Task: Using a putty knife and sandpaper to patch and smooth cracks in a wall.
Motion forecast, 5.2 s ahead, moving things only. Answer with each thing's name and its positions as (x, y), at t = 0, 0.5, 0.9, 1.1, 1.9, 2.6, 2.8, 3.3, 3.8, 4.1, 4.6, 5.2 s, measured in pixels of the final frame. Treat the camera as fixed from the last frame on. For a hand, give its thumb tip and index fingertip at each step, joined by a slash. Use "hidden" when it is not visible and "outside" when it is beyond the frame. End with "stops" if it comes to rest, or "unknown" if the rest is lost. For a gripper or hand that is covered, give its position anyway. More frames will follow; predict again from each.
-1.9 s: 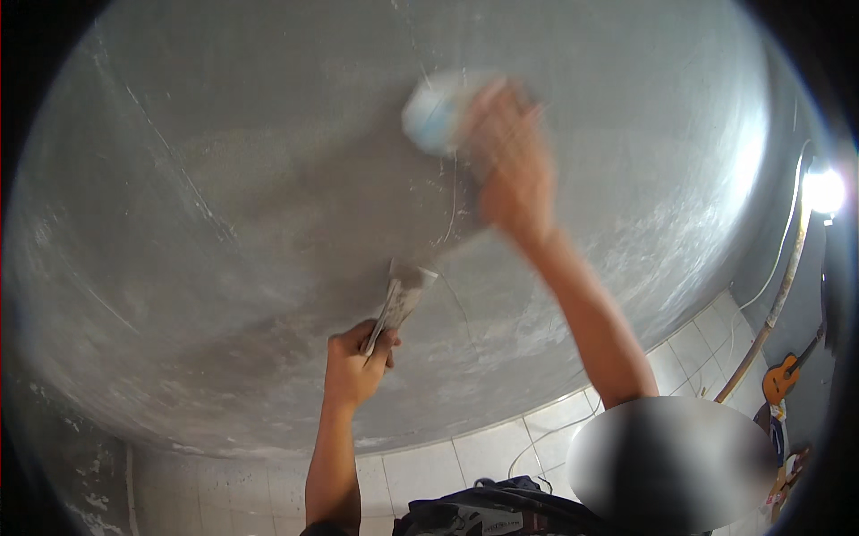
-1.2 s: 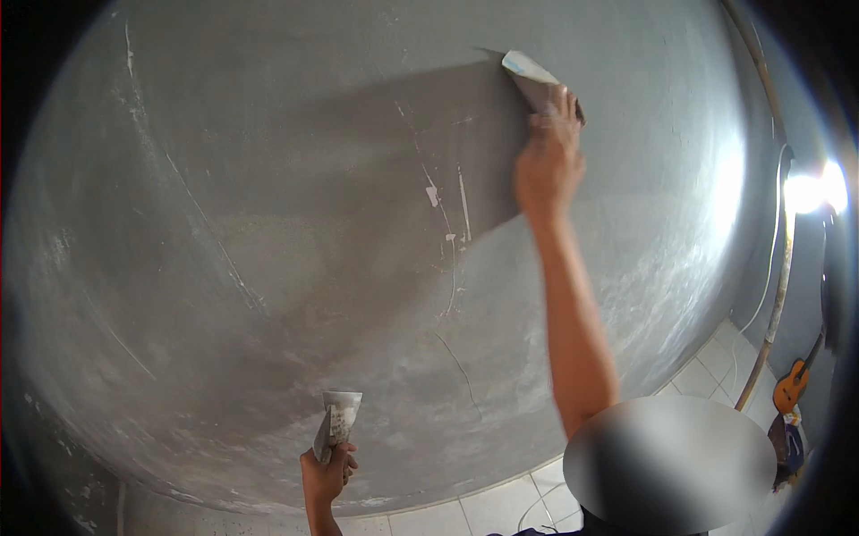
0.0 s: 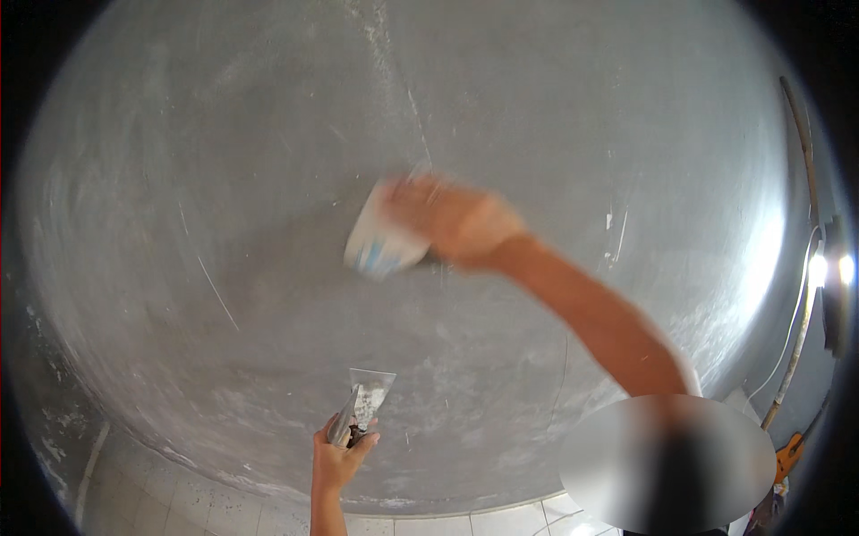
folded sandpaper sheet: (385, 233) (519, 261) (647, 239) (665, 236) (658, 243) (666, 257) (667, 258) (669, 265) (665, 264) (660, 271) (611, 270) (510, 352)
narrow putty knife: (366, 401) (361, 399) (441, 356) (518, 344) (530, 353) (528, 369) (553, 340) (550, 371) (559, 344) (554, 359) (510, 371) (385, 357)
wide dark putty knife: (345, 419) (348, 412) (424, 396) (515, 382) (541, 390) (539, 407) (564, 381) (566, 405) (577, 379) (572, 389) (521, 406) (387, 391)
left hand: (375, 436)/(361, 432) (356, 428)/(344, 398) (403, 400)/(429, 359) (468, 386)/(511, 343) (495, 392)/(530, 350) (499, 414)/(530, 366) (519, 394)/(548, 344) (549, 411)/(542, 371) (553, 394)/(552, 348) (554, 394)/(552, 354) (514, 402)/(506, 372) (394, 388)/(376, 359)
right hand: (432, 202)/(401, 171) (559, 265)/(538, 241) (635, 275)/(643, 249) (657, 261)/(669, 240) (660, 265)/(662, 242) (654, 262)/(660, 241) (657, 260)/(663, 239) (657, 269)/(664, 246) (654, 266)/(662, 244) (652, 280)/(664, 253) (609, 285)/(623, 255) (530, 342)/(525, 310)

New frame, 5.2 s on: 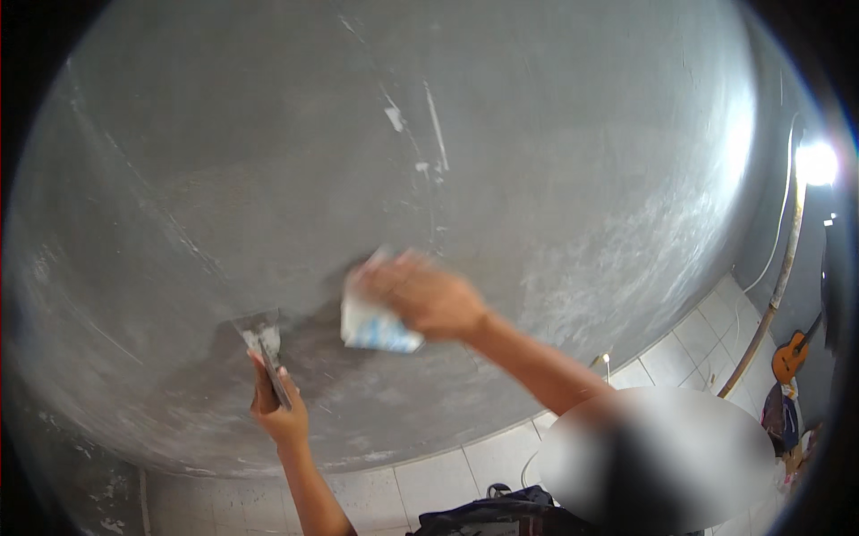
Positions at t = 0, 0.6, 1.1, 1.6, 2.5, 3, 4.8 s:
folded sandpaper sheet: (377, 311) (539, 61) (539, 5) (655, 77) (327, 84) (277, 102) (102, 98)
narrow putty knife: (263, 343) (264, 337) (263, 333) (261, 333) (236, 341) (252, 345) (268, 412)
wide dark putty knife: (275, 377) (276, 373) (277, 368) (268, 370) (240, 375) (261, 383) (274, 433)
left hand: (282, 371)/(254, 349) (269, 377)/(245, 344) (266, 374)/(246, 341) (262, 372)/(241, 341) (246, 368)/(251, 366) (266, 372)/(240, 346) (278, 431)/(256, 418)
right hand: (408, 290)/(378, 258) (477, 100)/(492, 46) (463, 41)/outside (618, 60)/(644, 48) (386, 84)/(383, 22) (347, 112)/(335, 49) (130, 147)/(98, 129)

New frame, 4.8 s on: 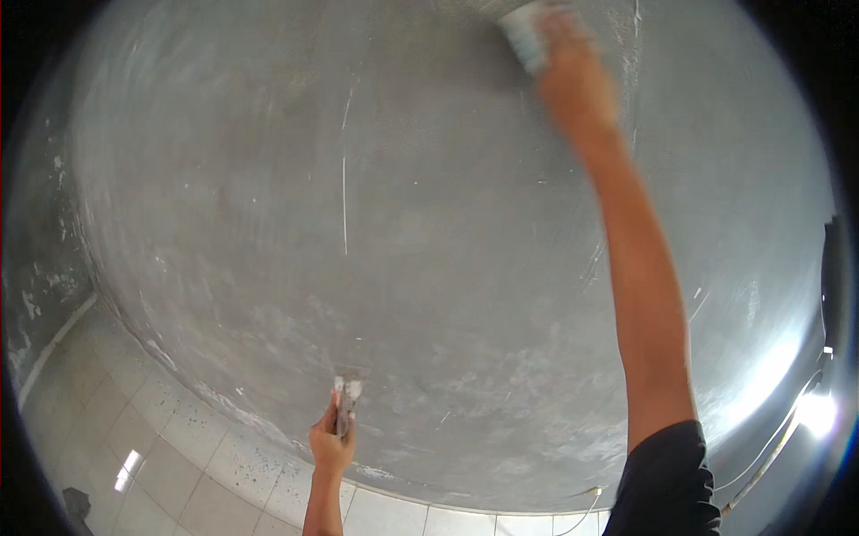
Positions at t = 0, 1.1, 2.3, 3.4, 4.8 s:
folded sandpaper sheet: (534, 35) (376, 43) (469, 152) (460, 203) (664, 276)
narrow putty knife: (349, 391) (324, 411) (314, 435) (282, 484) (434, 401)
wide dark putty knife: (342, 414) (321, 434) (309, 454) (279, 502) (430, 420)
left hand: (347, 414)/(331, 389) (328, 440)/(311, 416) (317, 461)/(303, 442) (288, 504)/(275, 489) (437, 425)/(424, 402)
right hand: (499, 91)/(496, 42) (390, 65)/(388, 26) (461, 193)/(447, 146) (446, 239)/(431, 200) (657, 291)/(663, 271)

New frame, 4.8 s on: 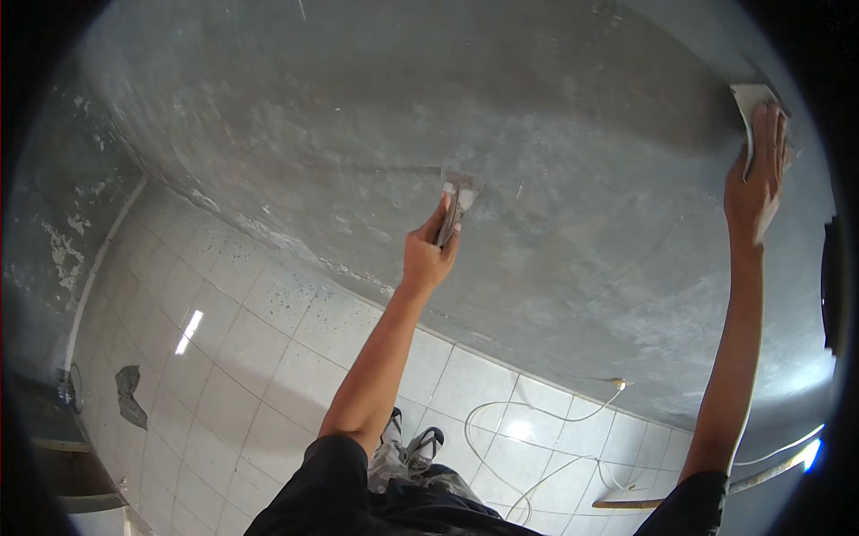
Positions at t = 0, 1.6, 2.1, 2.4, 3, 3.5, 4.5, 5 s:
folded sandpaper sheet: (758, 118) hidden hidden hidden (596, 244) (651, 294) (477, 334) (479, 349)
narrow putty knife: (456, 198) (436, 181) (426, 158) (444, 215) (443, 228) (447, 222) (456, 319) (476, 341)
wide dark putty knife: (448, 221) (448, 213) (439, 195) (452, 248) (441, 259) (439, 235) (443, 311) (460, 329)
left hand: (455, 228)/(445, 197) (449, 213)/(432, 178) (442, 204)/(425, 174) (446, 251)/(436, 218) (434, 249)/(430, 226) (431, 244)/(433, 222) (452, 323)/(456, 316) (470, 344)/(468, 345)

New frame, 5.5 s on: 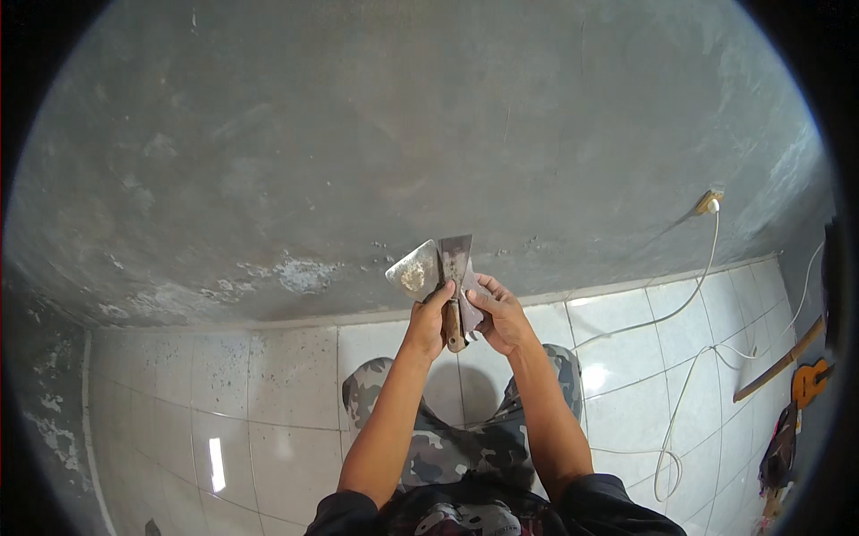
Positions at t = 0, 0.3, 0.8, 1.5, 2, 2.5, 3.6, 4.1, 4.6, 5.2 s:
folded sandpaper sheet: (474, 303) (465, 358) (443, 376) (438, 334) (320, 229) outside outside stops
narrow putty knife: (455, 277) (442, 328) (426, 341) (464, 361) stops
wide dark putty knife: (417, 273) (421, 327) (443, 364) (455, 326) (461, 331) (585, 94) outside outside hidden hidden
left hand: (447, 280)/(453, 274) (441, 330)/(442, 332) (434, 345)/(437, 348) (432, 331)/(444, 337) (301, 227)/(300, 218) unknown
right hand: (467, 293)/(465, 282) (465, 344)/(479, 333) (439, 372)/(438, 352) (454, 348)/(451, 348) (458, 343)/(466, 356) (585, 159)/(611, 100) outside outside unknown

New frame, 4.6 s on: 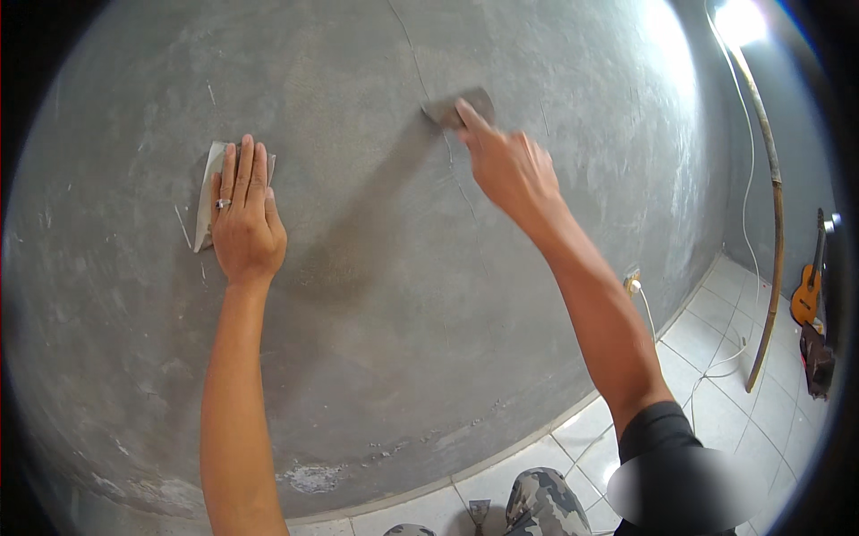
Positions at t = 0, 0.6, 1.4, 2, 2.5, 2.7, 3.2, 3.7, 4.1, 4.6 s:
folded sandpaper sheet: (230, 192) (230, 193) (231, 194) (233, 190) outside outside outside outside stops
wide dark putty knife: (460, 111) (442, 48) (457, 106) (428, 17) (424, 12) (445, 62) (447, 81) (444, 84) (439, 104) (377, 96)
right hand: (471, 136)/(465, 108) (460, 81)/(450, 56) (467, 121)/(459, 94) (441, 38)/(436, 17) (436, 46)/(426, 14) (448, 88)/(440, 51) (453, 113)/(439, 67) (451, 115)/(439, 70) (436, 135)/(426, 86) (379, 131)/(370, 79)

